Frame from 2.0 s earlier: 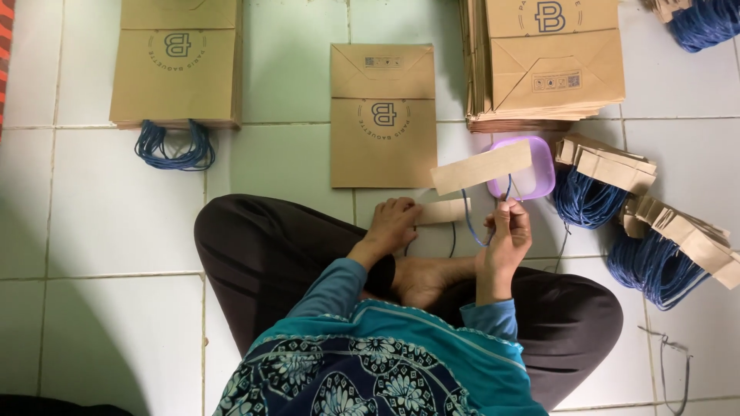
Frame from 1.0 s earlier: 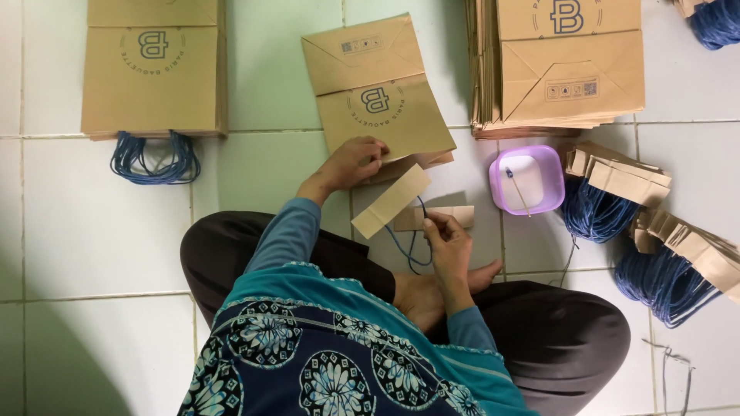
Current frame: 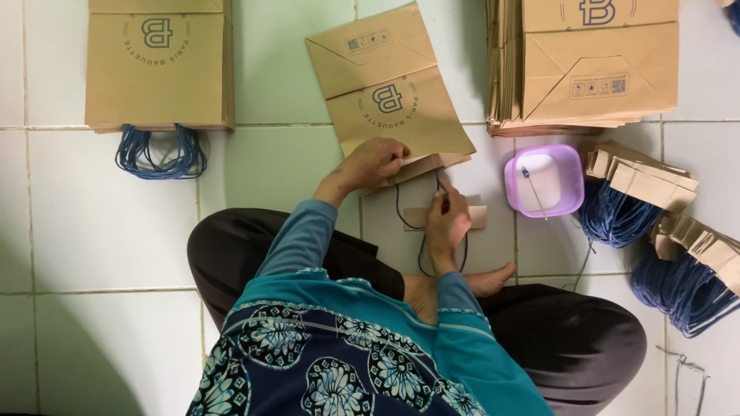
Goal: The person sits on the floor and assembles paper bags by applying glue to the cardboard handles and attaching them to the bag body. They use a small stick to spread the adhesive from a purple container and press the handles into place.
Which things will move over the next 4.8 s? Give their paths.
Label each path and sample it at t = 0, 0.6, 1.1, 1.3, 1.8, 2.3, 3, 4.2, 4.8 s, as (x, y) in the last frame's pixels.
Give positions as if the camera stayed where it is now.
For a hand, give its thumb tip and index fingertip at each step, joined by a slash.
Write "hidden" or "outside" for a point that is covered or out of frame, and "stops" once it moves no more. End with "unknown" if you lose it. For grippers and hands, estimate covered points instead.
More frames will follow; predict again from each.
left hand: (406, 160)/(400, 161) (408, 167)/(402, 166) (407, 166)/(401, 168) (408, 166)/(401, 167) (406, 168)/(398, 168) (407, 171)/(399, 171) (406, 171)/(399, 170) (398, 193)/(404, 183) (398, 207)/(405, 184)
right hand: (441, 195)/(443, 180) (438, 196)/(435, 184) (440, 197)/(438, 184) (440, 196)/(437, 183) (441, 197)/(436, 184) (440, 197)/(437, 184) (397, 204)/(398, 190) (399, 186)/(403, 189) (409, 184)/(401, 179)

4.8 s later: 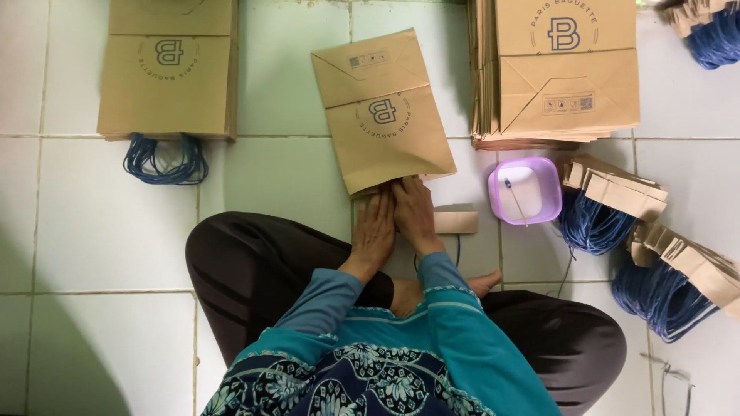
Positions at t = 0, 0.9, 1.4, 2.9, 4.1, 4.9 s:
cardboard handle with blue cord: (444, 223) (444, 223) (444, 223) (441, 227) (433, 223) (451, 195)
small blue-tipped glue stick: hidden hidden hidden hidden (523, 200) (548, 219)
left hand: (388, 215)/(394, 194) (381, 220)/(381, 189) (375, 217)/(377, 191) (381, 225)/(382, 211) (431, 243)/(447, 215) (448, 215)/(465, 192)
right hand: (399, 194)/(391, 190) (398, 180)/(407, 183) (389, 179)/(401, 171) (461, 220)/(459, 206) (519, 205)/(523, 208) (527, 223)/(528, 229)

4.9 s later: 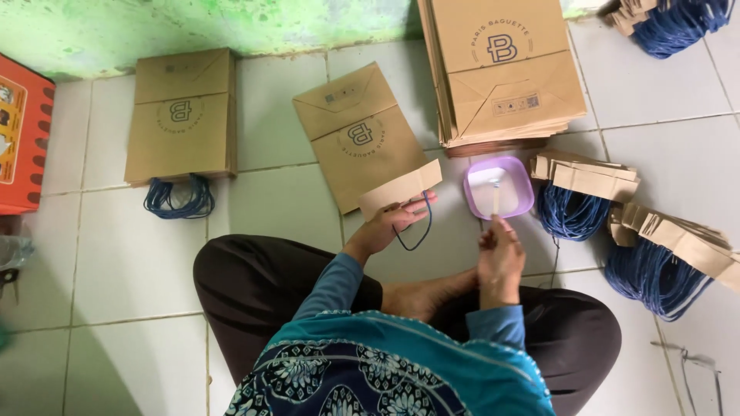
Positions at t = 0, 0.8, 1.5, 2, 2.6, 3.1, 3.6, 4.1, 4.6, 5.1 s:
cardboard handle with blue cord: (401, 192) (413, 200) (414, 202) (413, 204) (408, 205) (403, 197) (399, 197) stops
small blue-tipped glue stick: (496, 205) (416, 217) (413, 219) (462, 205) (463, 204) (415, 218) (426, 214) (446, 209) (453, 210) (424, 218)
left hand: (416, 216)/(429, 194) (419, 229)/(442, 197) (428, 226)/(445, 207) (420, 238)/(444, 205) (416, 241)/(440, 204) (407, 234)/(432, 201) (403, 234)/(425, 203) (402, 231)/(427, 206) (401, 228)/(427, 199) (402, 227)/(427, 210)
right hand: (494, 218)/(495, 223) (425, 237)/(427, 239) (422, 230)/(428, 239) (465, 224)/(467, 232) (469, 223)/(471, 226) (425, 237)/(426, 240) (434, 237)/(434, 243) (451, 231)/(452, 239) (465, 229)/(465, 228) (436, 238)/(436, 237)

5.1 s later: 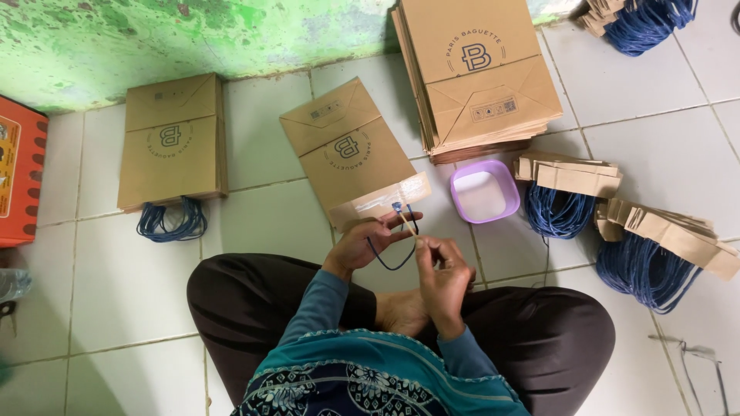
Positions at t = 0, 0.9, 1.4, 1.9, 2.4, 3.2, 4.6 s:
cardboard handle with blue cord: (380, 203) (386, 207) (386, 204) (391, 207) (390, 208) (393, 209) (399, 210)
small blue-tipped glue stick: (408, 224) (426, 215) (399, 224) (425, 214) (421, 217) (439, 212) (412, 218)
left hand: (388, 234)/(412, 216) (393, 238)/(416, 213) (391, 237)/(413, 214) (398, 242)/(419, 205) (398, 241)/(412, 203) (402, 239)/(421, 211) (420, 222)/(431, 209)
right hand: (421, 242)/(421, 241) (443, 232)/(444, 229) (407, 243)/(412, 242) (436, 233)/(435, 232) (432, 235)/(433, 234) (448, 232)/(447, 227) (422, 236)/(422, 234)

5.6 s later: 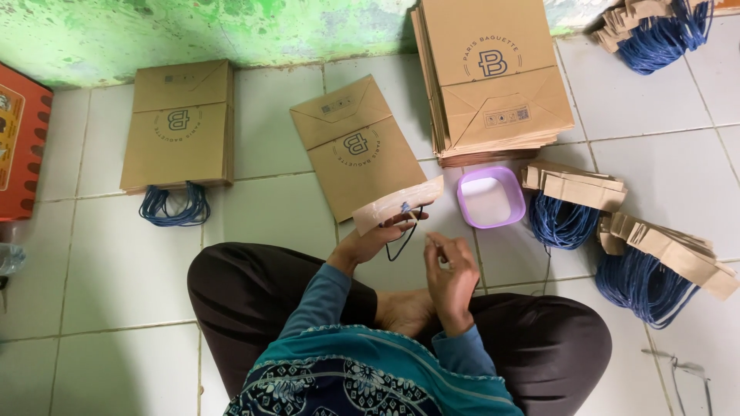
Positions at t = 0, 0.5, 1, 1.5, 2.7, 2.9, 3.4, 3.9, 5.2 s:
small blue-tipped glue stick: (417, 222) (417, 222) (403, 230) (389, 233) (490, 211) (484, 214) (464, 205) (409, 218) (401, 218)
left hand: (409, 232)/(424, 200) (406, 232)/(427, 197) (408, 233)/(424, 199) (418, 233)/(428, 210) (401, 227)/(413, 209) (406, 230)/(422, 209) (416, 228)/(424, 200) (426, 228)/(439, 206) (425, 221)/(435, 217)
right hand: (433, 240)/(431, 237) (435, 240)/(433, 236) (418, 244)/(416, 242) (405, 247)/(404, 246) (495, 217)/(496, 216) (488, 220)/(490, 220) (475, 221)/(476, 227) (422, 232)/(423, 236) (414, 233)/(415, 231)

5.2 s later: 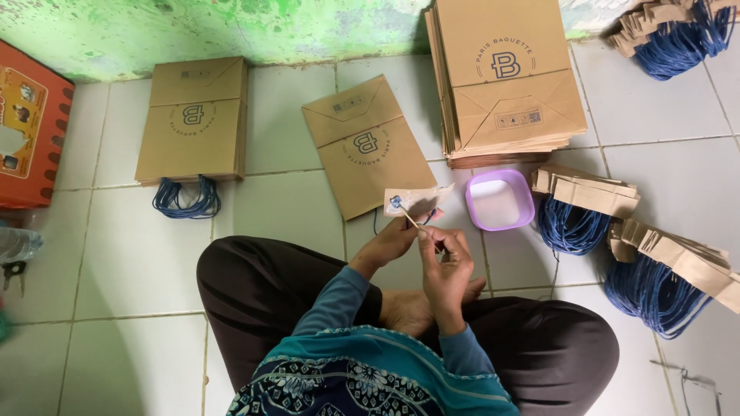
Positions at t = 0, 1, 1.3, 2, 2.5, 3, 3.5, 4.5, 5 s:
cardboard handle with blue cord: (416, 201) (412, 201) (407, 198) (409, 199) (408, 196) (410, 201) (408, 204) (382, 211) (394, 210)
small blue-tipped glue stick: (409, 217) (401, 220) (411, 219) (399, 221) (419, 218) (444, 212) (409, 215) (492, 222) (492, 222)
left hand: (434, 221)/(444, 217) (426, 235)/(431, 213) (422, 215)/(433, 206) (419, 223)/(433, 209) (416, 222)/(435, 204) (433, 215)/(439, 202) (422, 225)/(439, 221) (391, 234)/(398, 217) (371, 223)/(384, 220)
right hand: (422, 232)/(424, 231) (413, 235)/(416, 238) (426, 236)/(427, 234) (413, 238)/(415, 238) (432, 237)/(433, 239) (455, 226)/(456, 230) (417, 230)/(420, 228) (407, 236)/(406, 231) (417, 230)/(412, 230)

